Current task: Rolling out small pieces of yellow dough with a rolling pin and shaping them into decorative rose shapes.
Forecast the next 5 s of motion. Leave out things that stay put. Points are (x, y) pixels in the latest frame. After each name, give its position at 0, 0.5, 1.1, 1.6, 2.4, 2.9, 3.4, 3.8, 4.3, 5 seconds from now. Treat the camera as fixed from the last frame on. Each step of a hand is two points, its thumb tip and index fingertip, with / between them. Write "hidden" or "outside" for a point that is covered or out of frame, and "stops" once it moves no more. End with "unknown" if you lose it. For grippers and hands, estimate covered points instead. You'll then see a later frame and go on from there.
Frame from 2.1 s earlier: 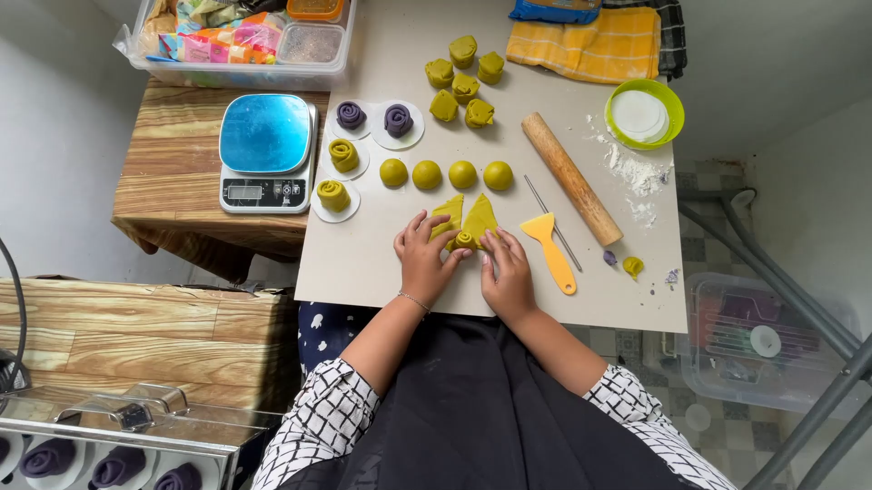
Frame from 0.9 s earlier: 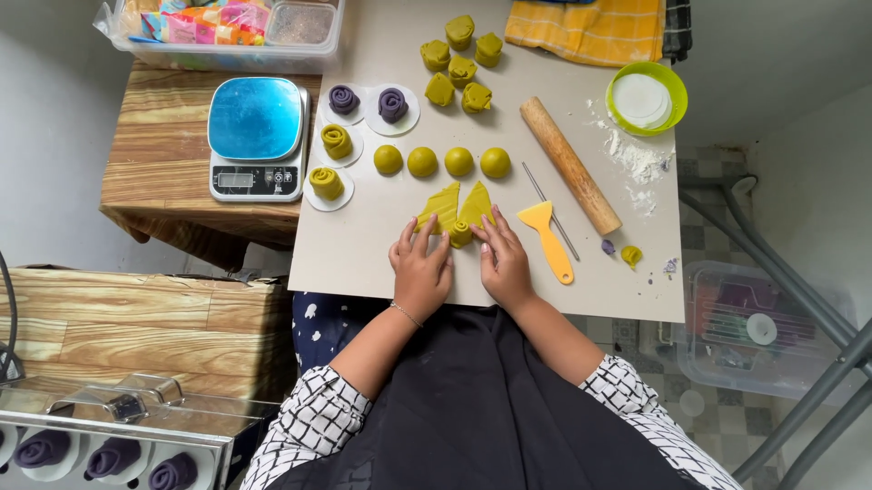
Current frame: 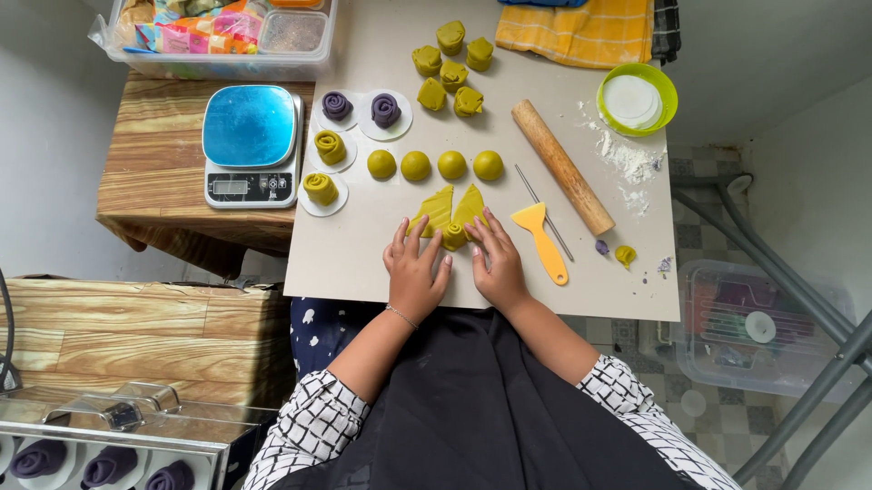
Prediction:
orange plastic dough scraper: (541, 238) (541, 238) (541, 238) (541, 238) (541, 238) (541, 238) (546, 241) (558, 226) (539, 252) (537, 257)
thin metal skewer: (545, 212) (545, 212) (545, 212) (545, 212) (545, 212) (545, 212) (545, 212) (525, 198) (540, 216) (532, 201)
left hand: (447, 258)/(442, 234) (454, 240)/(449, 223) (452, 232)/(450, 222) (441, 230)/(442, 219) (465, 242)/(450, 229) (461, 247)/(446, 225) (415, 234)/(424, 218) (423, 238)/(430, 220) (448, 246)/(440, 236) (456, 247)/(444, 231)
right hand: (478, 250)/(473, 221) (470, 252)/(471, 221) (477, 247)/(471, 217) (485, 245)/(476, 218) (482, 248)/(473, 223) (513, 239)/(517, 225) (553, 263)/(565, 253) (568, 243)/(577, 236) (546, 271)/(550, 252) (550, 277)/(549, 260)

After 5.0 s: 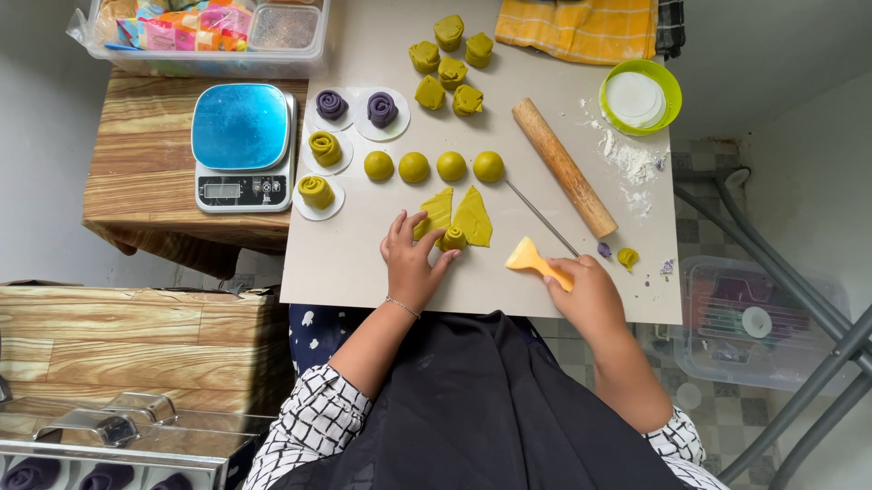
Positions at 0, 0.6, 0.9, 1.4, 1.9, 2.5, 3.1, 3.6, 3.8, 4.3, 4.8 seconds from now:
orange plastic dough scraper: (540, 265) (507, 240) (503, 228) (497, 215) (494, 214) (506, 212) (543, 239) (527, 229) stops
left hand: (456, 252)/(443, 236) (448, 236)/(445, 225) (435, 202)/(451, 210) (449, 205)/(451, 194) (459, 212)/(458, 187) (470, 208)/(468, 177) (465, 206)/(471, 180) (467, 207)/(463, 178) (463, 200)/(461, 176) (460, 201)/(458, 177) (455, 205)/(467, 198)
right hand: (552, 282)/(551, 265) (522, 258)/(519, 242) (513, 241)/(508, 225) (503, 227)/(496, 211) (502, 224)/(495, 210) (518, 228)/(514, 211) (484, 228)/(497, 210) (473, 231)/(477, 228) (476, 235)/(484, 218) (471, 244)/(482, 225) (469, 247)/(476, 229)

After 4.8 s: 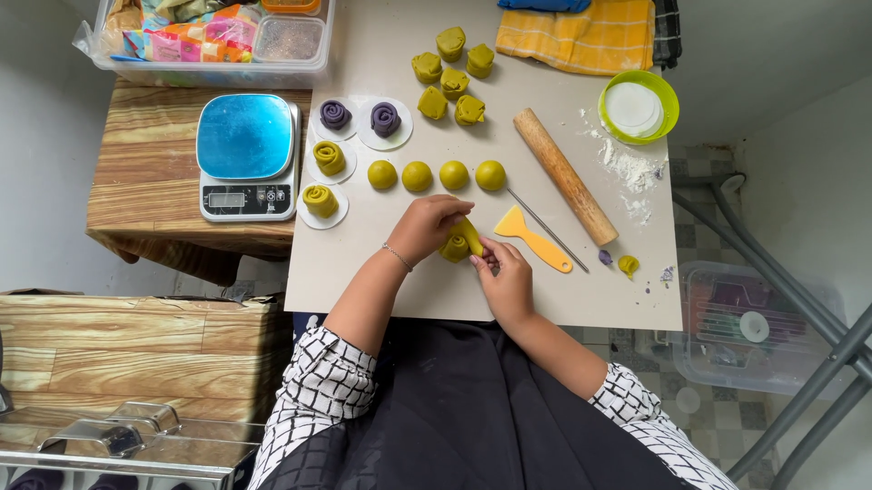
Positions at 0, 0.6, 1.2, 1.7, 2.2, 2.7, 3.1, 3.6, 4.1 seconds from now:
left hand: (460, 215)/(472, 207) (458, 220)/(472, 215) (455, 226)/(464, 221) (440, 234)/(447, 228) (435, 251)/(437, 245) (443, 255)/(440, 253) (443, 261)/(445, 259) (427, 265)/(446, 259) (450, 257)/(448, 243)
right hand: (474, 256)/(481, 238) (476, 256)/(478, 248) (471, 252)/(475, 245) (466, 255)/(473, 260) (455, 260)/(465, 266) (454, 260)/(462, 264) (455, 261)/(463, 263) (456, 258)/(457, 260) (454, 270)/(470, 267)

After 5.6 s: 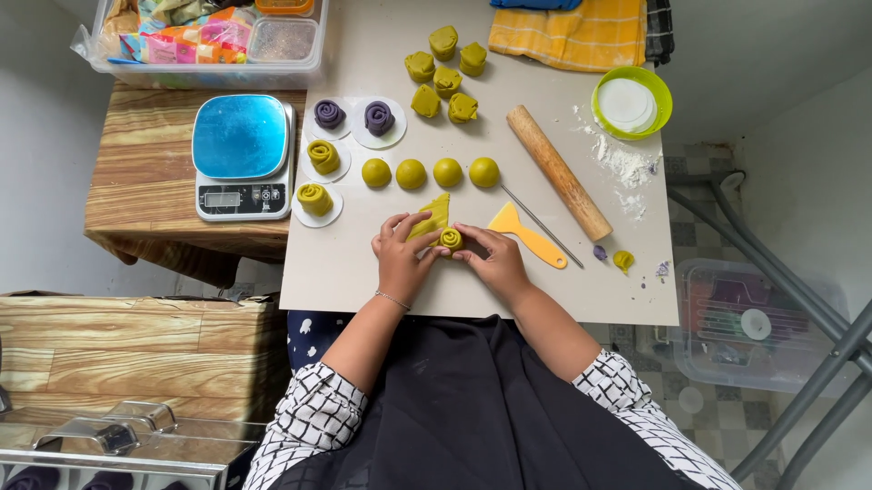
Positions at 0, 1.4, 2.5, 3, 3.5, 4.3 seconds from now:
orange plastic dough scraper: (525, 235) (525, 235) (525, 235) (525, 235) (519, 231) (525, 213)
left hand: (445, 248)/(440, 235) (443, 250)/(443, 236) (444, 248)/(441, 237) (446, 254)/(442, 237) (398, 236)/(398, 219) (407, 237)/(382, 214)
right hand: (452, 255)/(455, 226) (450, 259)/(454, 223) (451, 254)/(452, 224) (450, 258)/(452, 223) (516, 231)/(520, 224) (530, 224)/(540, 213)

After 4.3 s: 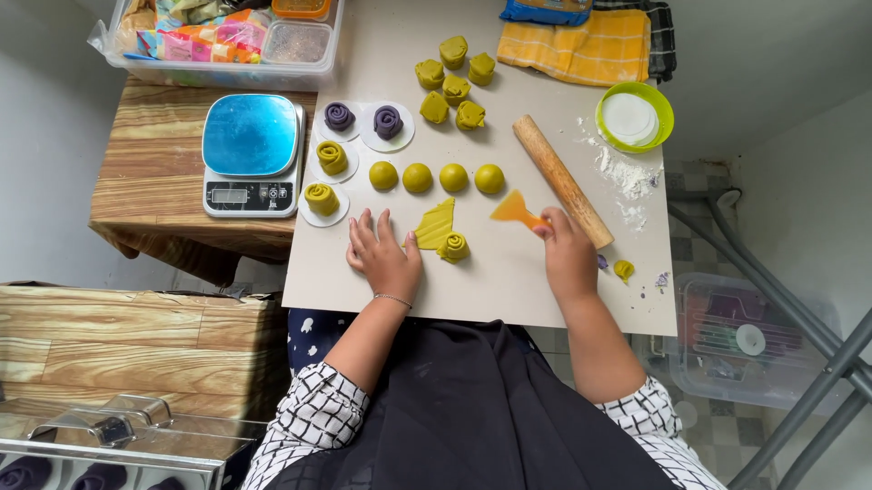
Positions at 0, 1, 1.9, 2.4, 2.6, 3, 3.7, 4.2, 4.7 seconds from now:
orange plastic dough scraper: (527, 218) (494, 190) (487, 195) (485, 194) (484, 194) (480, 190) (467, 185) (454, 184) (442, 189)
right hand: (533, 228)/(543, 218) (510, 187)/(522, 172) (506, 188)/(510, 179) (505, 186)/(505, 174) (502, 186)/(502, 175) (495, 183)/(519, 162) (479, 170)/(490, 151) (459, 171)/(464, 150) (441, 188)/(442, 164)

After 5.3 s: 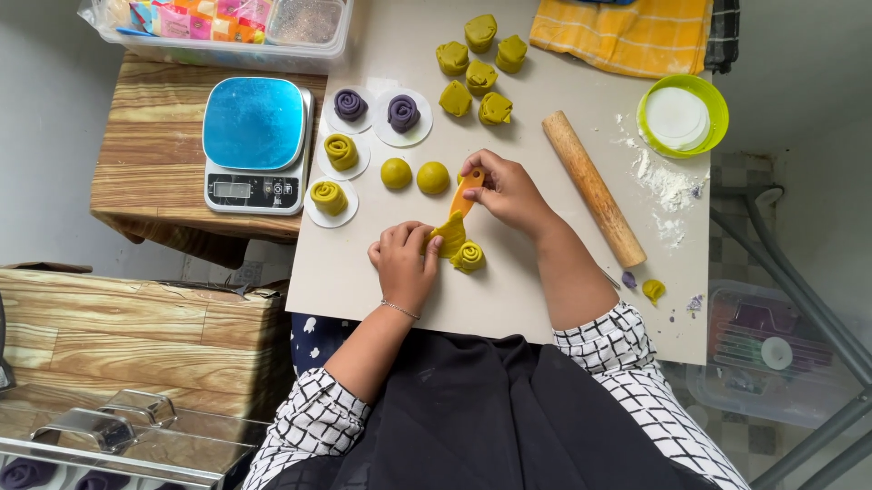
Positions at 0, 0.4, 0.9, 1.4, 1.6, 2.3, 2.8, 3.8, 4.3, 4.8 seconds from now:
orange plastic dough scraper: (463, 199) (466, 203) (547, 255) (533, 281) stops
flat yellow dough wedge: (451, 235) (456, 234) (451, 233) (454, 238) (456, 238) (460, 239) (460, 249) (459, 257) hidden hidden
left hand: (438, 238)/(431, 232) (441, 240)/(433, 236) (447, 244)/(435, 232) (453, 247)/(446, 223) (451, 249)/(445, 228) (447, 247)/(444, 234) (451, 266)/(446, 244) (476, 272)/(449, 239) (477, 273)/(452, 241) (477, 271)/(457, 243)
right hand: (465, 191)/(465, 174) (476, 184)/(478, 169) (561, 231)/(561, 217) (470, 229)/(443, 215) (465, 232)/(454, 227) (469, 219)/(464, 220) (480, 235)/(476, 232) (497, 264)/(497, 259) stops

